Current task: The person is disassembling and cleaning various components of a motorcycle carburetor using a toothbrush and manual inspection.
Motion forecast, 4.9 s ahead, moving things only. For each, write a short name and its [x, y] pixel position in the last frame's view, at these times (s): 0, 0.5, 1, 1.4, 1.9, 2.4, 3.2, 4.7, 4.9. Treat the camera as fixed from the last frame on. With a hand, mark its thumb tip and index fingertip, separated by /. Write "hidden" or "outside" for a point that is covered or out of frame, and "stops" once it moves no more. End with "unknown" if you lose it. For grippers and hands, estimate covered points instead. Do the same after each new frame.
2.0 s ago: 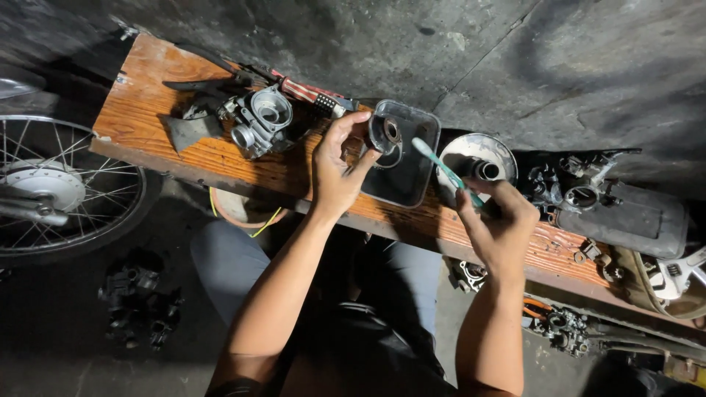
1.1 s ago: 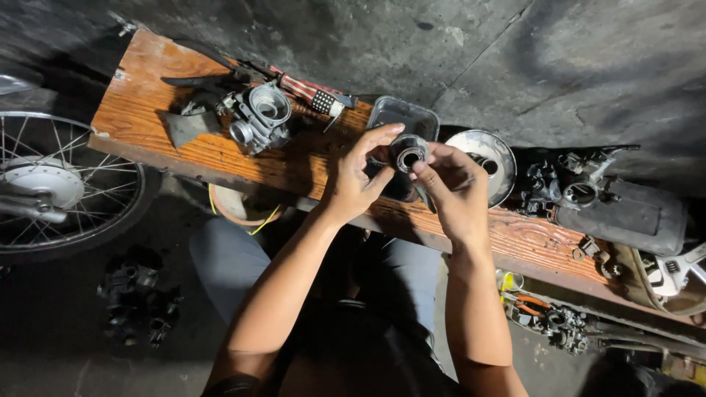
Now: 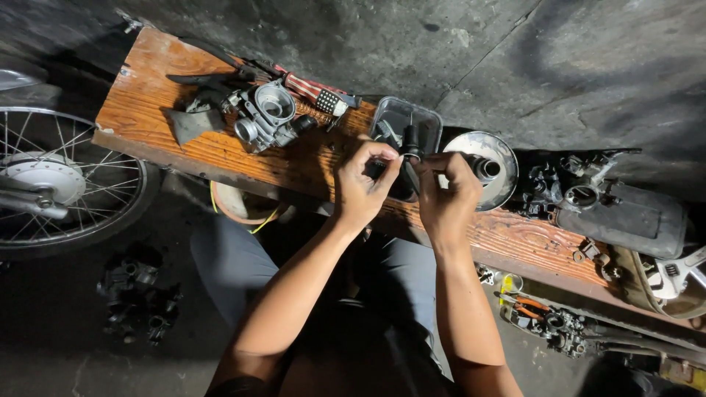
black carburetor slide with diaphragm and needle: [410, 149] [410, 158] [396, 144] [413, 144] [421, 150] [420, 152] [403, 140] [411, 147] [395, 134]
left hand: [401, 157]/[397, 159] [403, 148]/[402, 127] [401, 145]/[397, 137] [412, 163]/[407, 133] [405, 148]/[413, 126] [404, 155]/[403, 139] [392, 144]/[388, 127] [413, 155]/[405, 138] [401, 146]/[393, 139]
right hand: [420, 155]/[420, 165] [426, 158]/[426, 169] [427, 167]/[417, 159] [417, 159]/[418, 153] [432, 159]/[433, 152] [444, 152]/[431, 151] [416, 155]/[416, 140] [406, 162]/[423, 143] [409, 166]/[424, 135]

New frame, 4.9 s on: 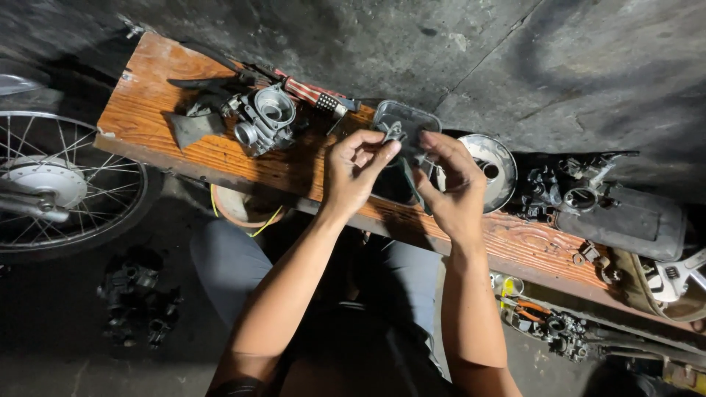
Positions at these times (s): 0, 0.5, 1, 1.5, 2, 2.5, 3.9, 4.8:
black carburetor slide with diaphragm and needle: [396, 136] [392, 131] [418, 135] [435, 137] [433, 144] [399, 143] [363, 159] [180, 139]
left hand: [401, 148]/[394, 141] [390, 147]/[380, 141] [399, 149]/[402, 139] [397, 163]/[396, 151] [393, 160]/[394, 152] [407, 157]/[399, 145] [358, 168]/[359, 143] [182, 140]/[176, 138]
right hand: [409, 167]/[424, 137] [438, 154]/[422, 140] [426, 156]/[436, 135] [439, 157]/[450, 137] [444, 166]/[446, 150] [411, 170]/[419, 153] [348, 164]/[358, 144] [237, 207]/[232, 199]

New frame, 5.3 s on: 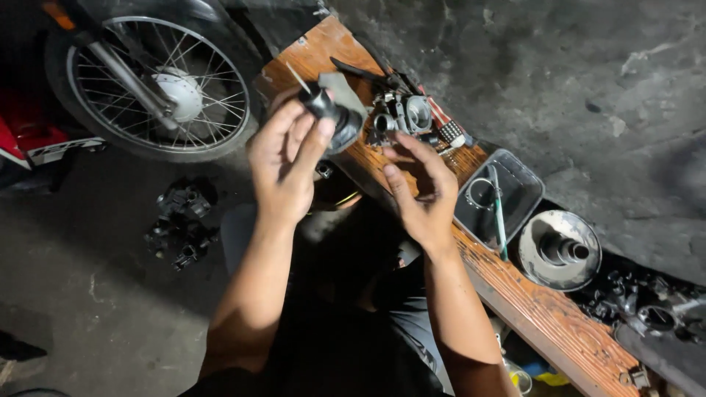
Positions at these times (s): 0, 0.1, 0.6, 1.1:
black carburetor slide with diaphragm and needle: [329, 115] [343, 141] [387, 165] [422, 180]
gray scrap of sandpaper: [344, 92] [344, 92] [434, 138] [438, 171]
left hand: [335, 122]/[329, 97] [342, 152]/[338, 125] [394, 176]/[393, 151] [422, 193]/[424, 175]
right hand: [387, 165]/[399, 134] [372, 166]/[404, 114] [436, 154]/[449, 130] [431, 183]/[446, 168]

